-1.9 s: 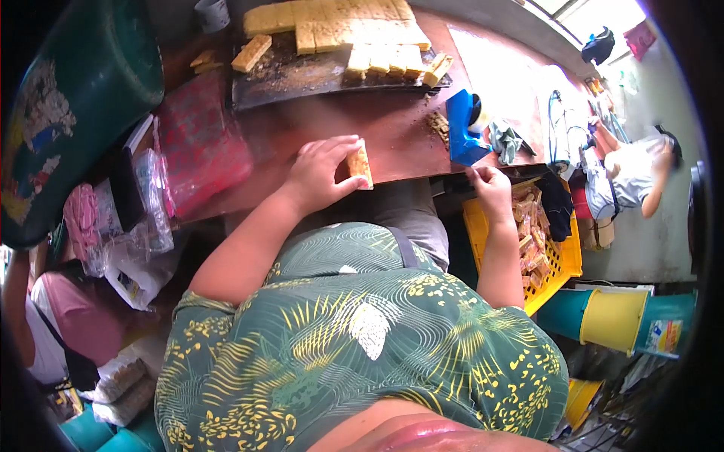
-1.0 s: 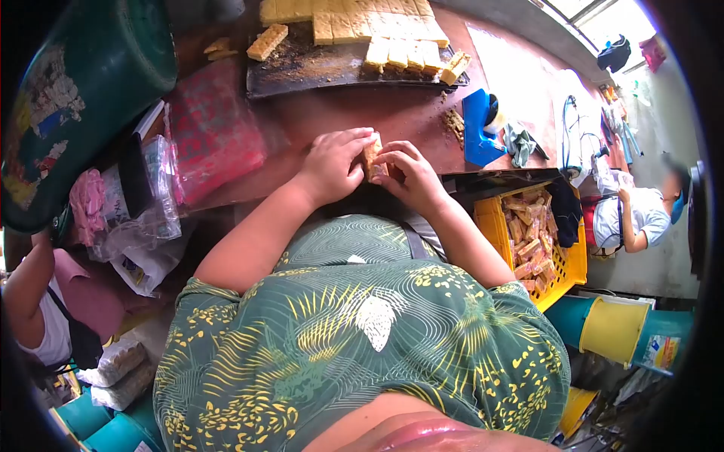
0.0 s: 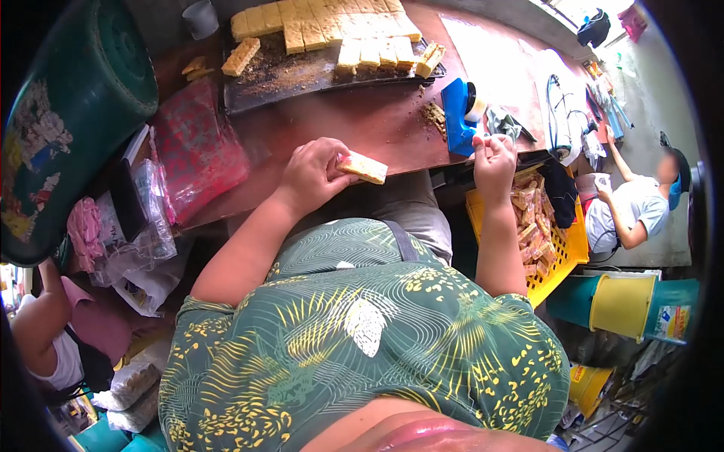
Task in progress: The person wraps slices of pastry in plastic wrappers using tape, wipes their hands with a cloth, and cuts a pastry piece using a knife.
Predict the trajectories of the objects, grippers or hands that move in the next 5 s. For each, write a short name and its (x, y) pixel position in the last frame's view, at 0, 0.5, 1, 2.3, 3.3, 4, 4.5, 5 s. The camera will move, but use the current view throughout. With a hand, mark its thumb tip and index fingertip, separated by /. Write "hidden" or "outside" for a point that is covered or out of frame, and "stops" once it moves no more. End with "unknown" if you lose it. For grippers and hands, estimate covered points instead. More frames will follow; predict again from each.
left hand: (351, 178)/(343, 154) (355, 182)/(346, 159) (355, 189)/(349, 167) (347, 175)/(345, 170) (347, 176)/(347, 172) (403, 203)/(405, 197) (462, 296)/(472, 302) (443, 297)/(469, 301)
right hand: (477, 136)/(481, 143) (404, 155)/(411, 159) (359, 177)/(392, 172) (476, 335)/(463, 318) (486, 273)/(480, 269) (489, 267)/(480, 263) (483, 258)/(485, 248) (432, 243)/(426, 225)

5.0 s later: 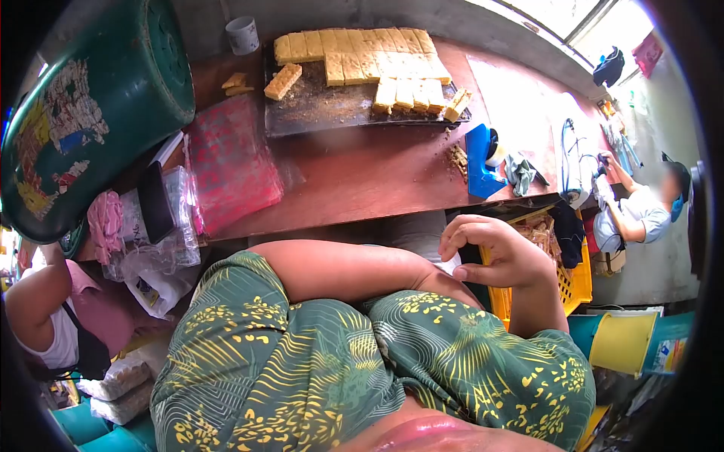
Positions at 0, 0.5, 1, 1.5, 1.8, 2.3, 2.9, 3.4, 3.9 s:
left hand: (455, 327)/(478, 332) (465, 322)/(476, 332) (465, 315)/(473, 325) (455, 313)/(466, 308) (455, 315)/(465, 307) (456, 309)/(467, 304) stops
right hand: (453, 278)/(450, 261) (425, 266)/(422, 252) (419, 260)/(416, 248) (468, 297)/(455, 276) (488, 341)/(467, 327) (473, 340)/(457, 326) stops

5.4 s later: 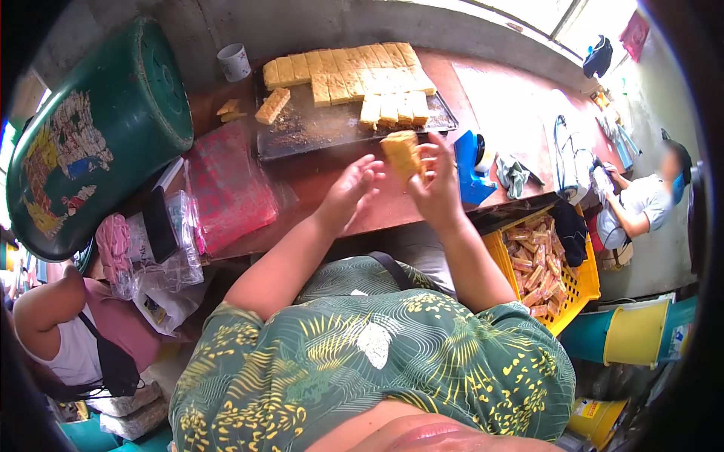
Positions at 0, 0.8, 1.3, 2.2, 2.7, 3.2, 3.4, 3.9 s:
unwrapped layered pastry slice: (403, 155) (389, 173) (383, 173) (373, 179) stops
black-handled knife: hidden (520, 170) (519, 156) (403, 210) (408, 203) (410, 198) (412, 196) (418, 187)
left hand: (366, 171)/(371, 159) (374, 159)/(394, 163) (367, 153)/(391, 162) (362, 154)/(383, 158) stops
right hand: (414, 174)/(432, 132) (522, 173)/(527, 165) (520, 169)/(517, 167) (416, 228)/(417, 210) (422, 221)/(420, 203) (421, 215)/(422, 198) (421, 212)/(422, 196) (425, 203)/(427, 189)

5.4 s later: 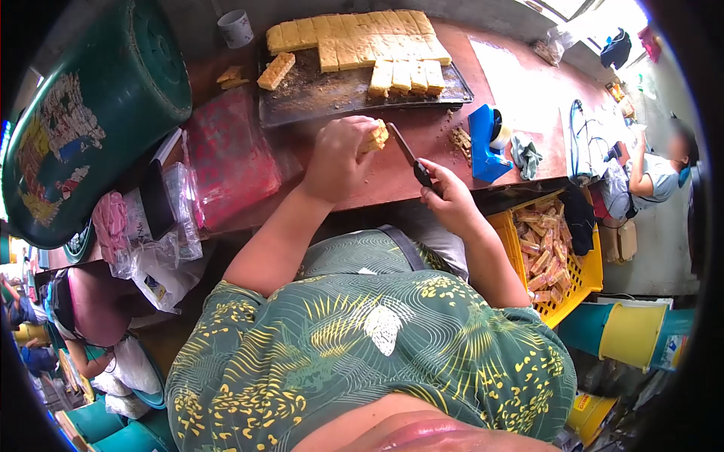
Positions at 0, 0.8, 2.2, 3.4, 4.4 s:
unwrapped layered pastry slice: (373, 137) (335, 122) (387, 166) (386, 166) (395, 175)
black-handled knife: (414, 162) (356, 202) (415, 181) (405, 176) (428, 182)
left hand: (373, 148)/(373, 124) (341, 130)/(336, 105) (389, 175)/(391, 156) (387, 176)/(390, 156) (379, 178)/(405, 159)
right hand: (421, 193)/(417, 166) (391, 211)/(376, 193) (429, 215)/(424, 177) (421, 204)/(412, 172) (440, 211)/(435, 176)

